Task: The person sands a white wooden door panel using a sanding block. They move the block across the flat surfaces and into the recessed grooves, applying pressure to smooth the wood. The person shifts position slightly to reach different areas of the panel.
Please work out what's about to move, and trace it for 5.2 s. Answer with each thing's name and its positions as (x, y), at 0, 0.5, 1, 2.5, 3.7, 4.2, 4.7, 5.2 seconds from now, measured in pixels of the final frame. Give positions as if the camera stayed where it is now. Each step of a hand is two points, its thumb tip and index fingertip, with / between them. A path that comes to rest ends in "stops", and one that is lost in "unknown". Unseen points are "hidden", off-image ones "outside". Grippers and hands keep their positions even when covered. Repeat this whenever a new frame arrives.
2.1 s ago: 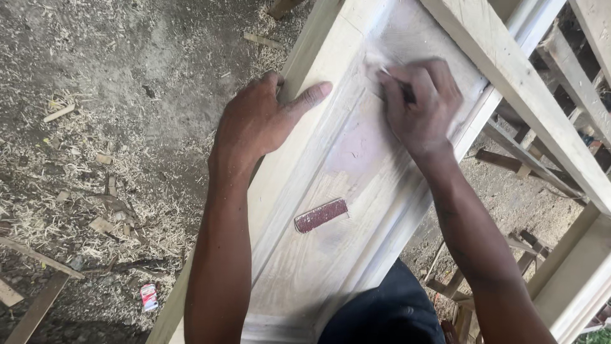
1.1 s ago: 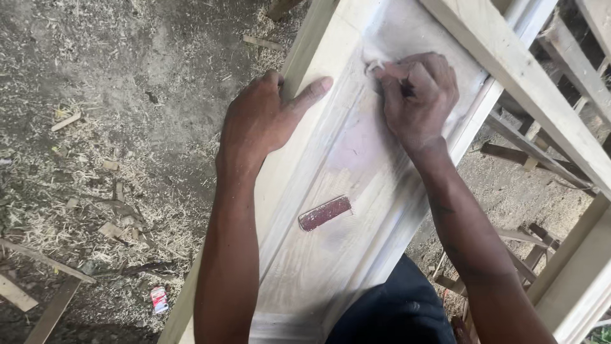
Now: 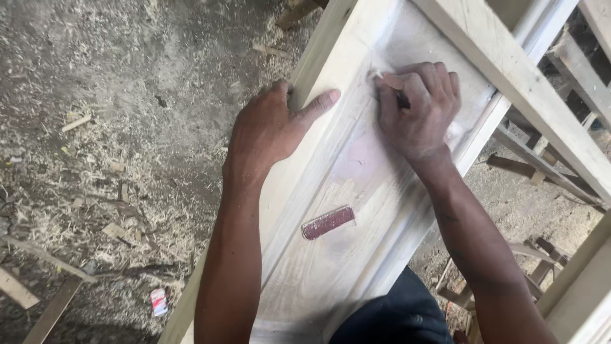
small folded whitish sandpaper piece: (378, 76) (375, 70) (389, 72) (400, 79) (382, 67) (402, 103) (377, 78) (371, 76)
left hand: (335, 96)/(291, 98) (339, 95)/(294, 95) (338, 94)/(294, 97) (342, 94)/(294, 97) (339, 98)/(294, 93) (315, 91)/(286, 91) (333, 92)/(289, 94) (337, 93)/(290, 94)
right hand: (381, 75)/(395, 91) (376, 74)/(387, 84) (388, 70)/(396, 70) (397, 75)/(407, 78) (394, 78)/(403, 78) (394, 97)/(402, 93) (380, 78)/(393, 83) (389, 81)/(401, 90)

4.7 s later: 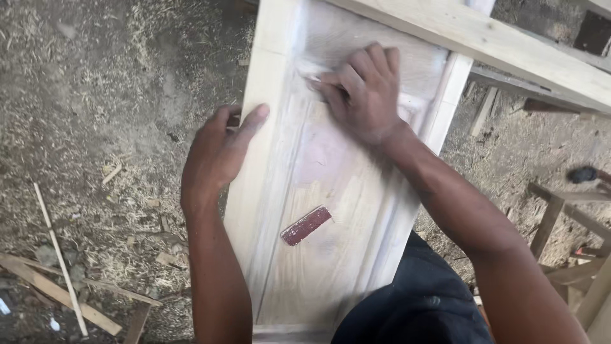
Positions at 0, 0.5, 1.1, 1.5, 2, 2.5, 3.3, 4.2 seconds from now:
small folded whitish sandpaper piece: (313, 80) (314, 77) (366, 98) (367, 96) (357, 94) (317, 88) (362, 107) (308, 93)
right hand: (317, 79)/(329, 81) (334, 77)/(344, 84) (362, 85)/(375, 98) (366, 87)/(380, 95) (342, 91)/(359, 94) (326, 86)/(336, 88) (368, 104)/(367, 98) (326, 115)/(317, 100)

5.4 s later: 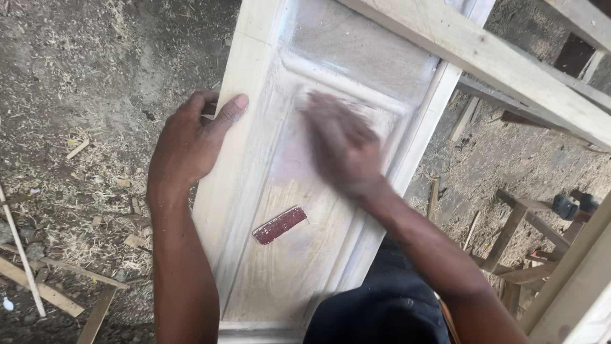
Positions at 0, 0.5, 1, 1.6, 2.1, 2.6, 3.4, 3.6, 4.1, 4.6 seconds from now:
small folded whitish sandpaper piece: (313, 99) (348, 106) (344, 104) (383, 111) (357, 96) (384, 108) (338, 90) (343, 91) (378, 102) (375, 96)
left hand: (245, 99)/(219, 104) (245, 96)/(217, 102) (247, 94)/(219, 102) (242, 97)/(220, 104) (243, 97)/(218, 100) (246, 100)/(221, 105) (334, 100)/(335, 88) (323, 90)/(340, 81) (364, 102)/(378, 96) (369, 97)/(373, 96)
right hand: (319, 123)/(310, 109) (358, 122)/(353, 109) (358, 127)/(350, 109) (391, 118)/(401, 112) (371, 92)/(386, 101) (389, 105)/(400, 117) (399, 126)/(401, 114) (440, 134)/(454, 121) (439, 132)/(460, 115) (440, 131)/(463, 114)

